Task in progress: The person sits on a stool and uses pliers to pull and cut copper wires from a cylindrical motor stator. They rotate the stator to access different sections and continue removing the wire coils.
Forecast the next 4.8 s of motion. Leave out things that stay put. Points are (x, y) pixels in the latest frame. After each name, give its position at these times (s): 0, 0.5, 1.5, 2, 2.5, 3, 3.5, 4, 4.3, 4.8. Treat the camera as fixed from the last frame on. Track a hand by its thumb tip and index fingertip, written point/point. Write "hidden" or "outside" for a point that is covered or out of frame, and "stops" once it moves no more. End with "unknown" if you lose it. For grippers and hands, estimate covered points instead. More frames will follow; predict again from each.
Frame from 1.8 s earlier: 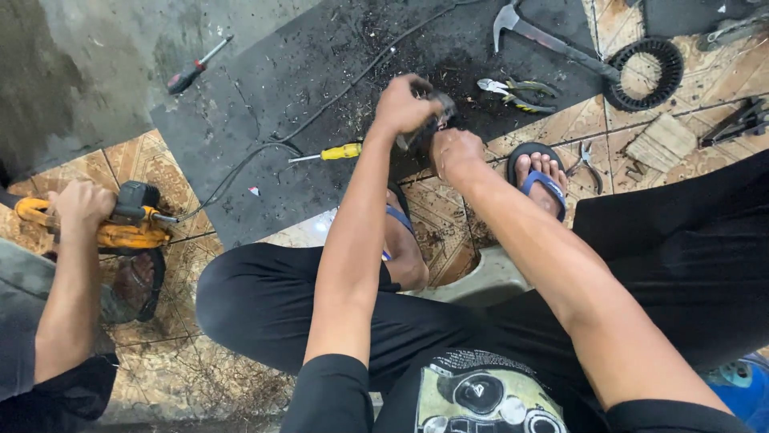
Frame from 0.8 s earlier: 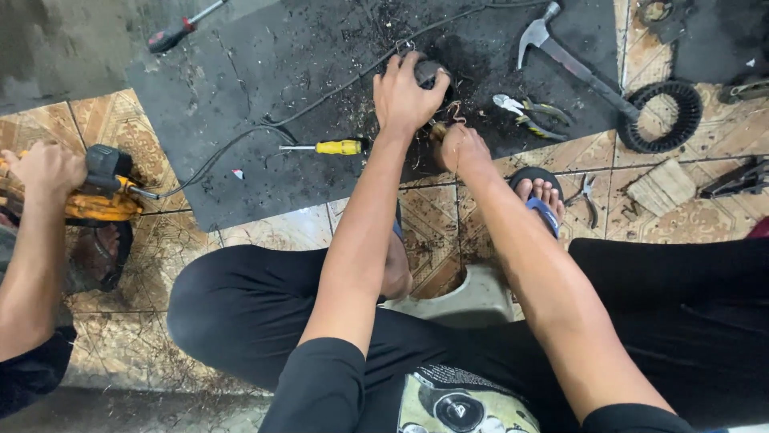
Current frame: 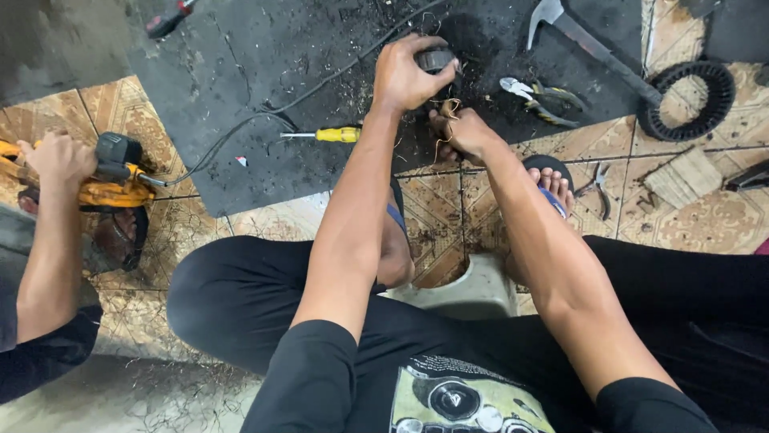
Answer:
cylindrical motor stator: (437, 65) (433, 71) (419, 66) (422, 57) (416, 52) (430, 53) (432, 54) (431, 59) (432, 59) (438, 57)
combination pliers with yellow-black handles: (446, 113) (437, 120) (420, 128) (413, 124) (412, 120) (443, 111) (433, 111) stops
left hand: (455, 64)/(445, 43) (450, 67)/(439, 47) (434, 64)/(429, 47) (442, 57)/(432, 37) (437, 50)/(426, 36) (447, 49)/(435, 34) (448, 47)/(437, 29) (447, 45)/(439, 31) (448, 44)/(437, 32) (458, 43)/(428, 27)
right hand: (429, 113)/(441, 135) (425, 119)/(423, 136) (400, 139)/(407, 145) (397, 135)/(407, 145) (397, 131)/(392, 138) (443, 130)/(444, 138) (445, 141)/(462, 88) (456, 138)/(473, 77) (453, 134)/(469, 94) (441, 132)/(456, 115)

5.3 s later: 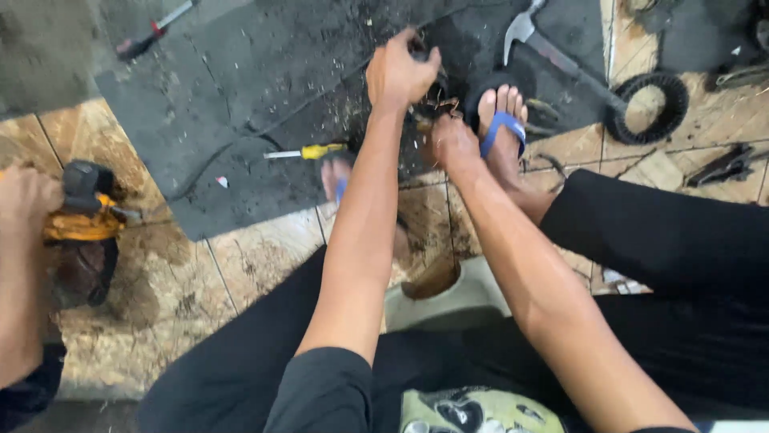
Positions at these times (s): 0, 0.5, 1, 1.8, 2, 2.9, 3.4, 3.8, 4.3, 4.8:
cylindrical motor stator: (424, 63) (426, 56) (428, 62) (413, 47) (413, 36) (368, 90) (286, 272) hidden (24, 162) (407, 179)
combination pliers with yellow-black handles: (425, 123) (426, 124) (427, 123) (444, 158) (445, 155) (682, 235) outside outside outside outside
left hand: (435, 50)/(417, 33) (437, 46)/(422, 35) (440, 46)/(413, 25) (420, 27)/(387, 9) (424, 26)/(404, 25) (314, 34)/(257, 22) unknown
right hand: (442, 131)/(440, 137) (431, 135)/(439, 129) (432, 139)/(440, 136) (425, 163)/(433, 168) (428, 166)/(435, 169) (660, 223)/(657, 225) outside outside outside/(747, 166) outside

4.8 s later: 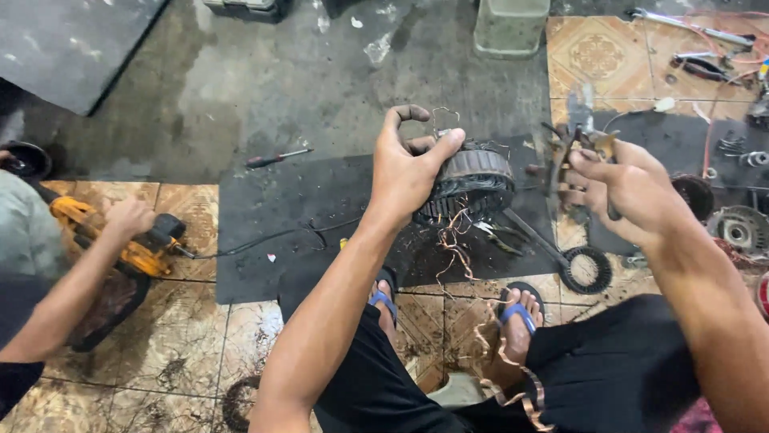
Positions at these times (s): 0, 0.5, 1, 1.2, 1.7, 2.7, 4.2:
cylindrical motor stator: (466, 183) (472, 169) (463, 171) (465, 166) (457, 159) (484, 192) (521, 174)
combination pliers with yellow-black handles: (585, 147) (546, 164) (514, 163) (511, 161) (495, 150) (541, 163) (594, 156)
left hand: (459, 135)/(429, 121) (457, 144)/(435, 121) (463, 149)/(412, 160) (453, 153)/(419, 159) (436, 133)/(425, 147) (468, 156)/(448, 125) (522, 200)/(508, 194)
right hand: (569, 157)/(578, 148) (516, 176)/(526, 173) (477, 207)/(511, 160) (472, 196)/(518, 159) (453, 197)/(506, 140) (501, 196)/(533, 157) (560, 180)/(596, 151)

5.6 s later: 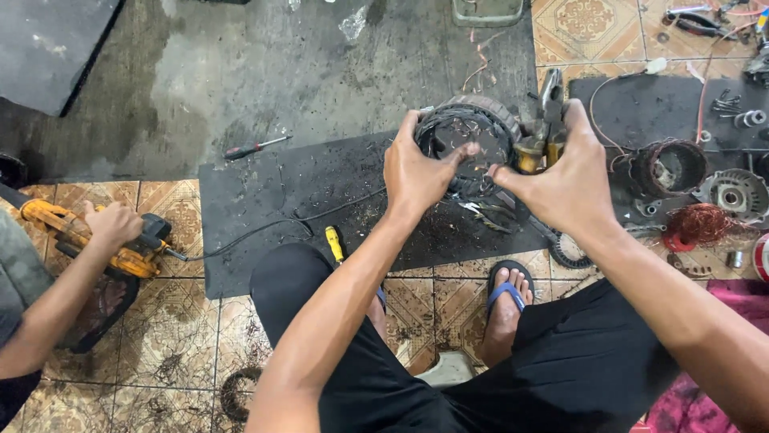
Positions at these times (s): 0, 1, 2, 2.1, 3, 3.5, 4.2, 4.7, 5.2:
cylindrical motor stator: (469, 149) (456, 119) (391, 135) (391, 156) (411, 184) (393, 171) (371, 163) (394, 182) (412, 191)
combination pliers with yellow-black handles: (547, 130) (576, 121) (470, 217) (463, 224) (460, 250) (483, 236) (508, 279) (484, 225) (465, 234)
left hand: (478, 141)/(435, 121) (486, 161)/(402, 65) (346, 149)/(380, 95) (351, 171)/(385, 125) (386, 206)/(413, 169) (363, 186)/(390, 152) (355, 187)/(370, 153) (355, 195)/(385, 160) (377, 196)/(402, 174)
right hand: (495, 166)/(536, 126) (512, 157)/(568, 92) (473, 226)/(449, 238) (481, 235)/(456, 235) (477, 246)/(457, 249) (503, 234)/(472, 260) (532, 294)/(514, 265) (490, 238)/(484, 229) (470, 247)/(469, 248)

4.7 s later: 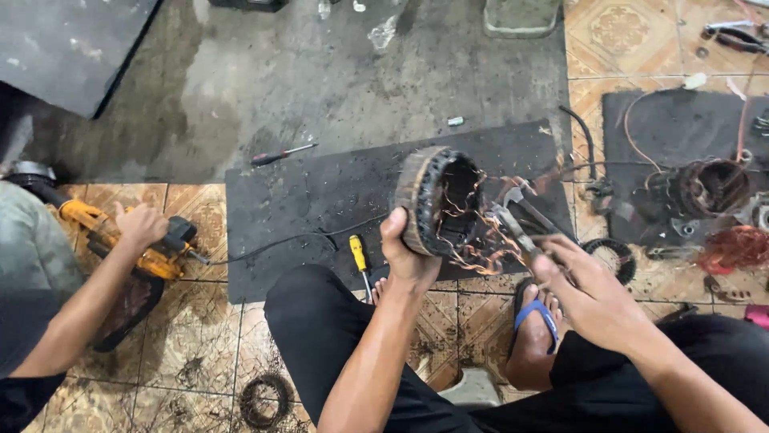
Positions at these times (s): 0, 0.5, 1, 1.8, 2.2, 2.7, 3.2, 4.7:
cylindrical motor stator: (440, 201) (453, 208) (460, 199) (464, 200) (458, 198) (444, 189) (523, 223) (518, 221)
combination pliers with yellow-black handles: (529, 247) (508, 255) (590, 226) (539, 239) (530, 255) (523, 280) (612, 221) (629, 195)
left hand: (401, 213)/(429, 178) (419, 213)/(443, 191) (419, 201)/(455, 177) (421, 187)/(468, 182) (409, 191)/(468, 192) (493, 218)/(385, 159) (535, 275)/(519, 239) (467, 227)/(504, 225)
right hand: (538, 261)/(527, 250) (515, 269)/(512, 269) (632, 205)/(611, 254) (559, 222)/(538, 237) (557, 241)/(528, 263) (503, 257)/(505, 285) (540, 248)/(581, 260) (574, 245)/(585, 207)

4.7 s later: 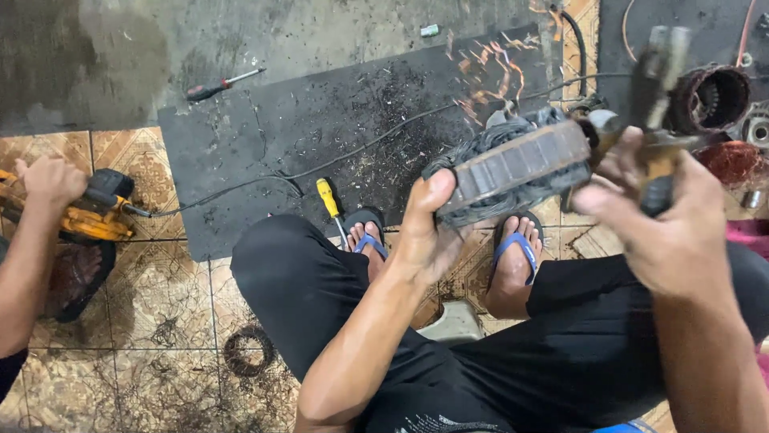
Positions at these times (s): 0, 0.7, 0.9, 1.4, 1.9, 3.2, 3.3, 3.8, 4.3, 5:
cylindrical motor stator: (511, 166) (493, 170) (492, 170) (487, 167) (496, 173) (496, 169) (496, 165) (450, 115) (469, 114) (474, 120)
combination pliers with yellow-black handles: (655, 126) (497, 178) (501, 176) (500, 178) (505, 170) (519, 235) (523, 235) (491, 195) (501, 182) (504, 187)
left hand: (448, 179)/(493, 170) (507, 241)/(435, 126) (513, 242)/(429, 125) (486, 226)/(436, 123) (472, 252)/(448, 118) (458, 200)/(468, 129) (450, 178)/(466, 127) (359, 129)/(405, 103) (385, 126)/(450, 102) (405, 127)/(448, 115)
right hand: (579, 194)/(594, 143) (497, 239)/(499, 171) (494, 228)/(496, 183) (533, 227)/(513, 182) (511, 223)/(502, 178) (517, 251)/(498, 237) (523, 249)/(506, 239) (519, 179)/(514, 221) (504, 195)/(522, 219) (500, 206)/(516, 217)

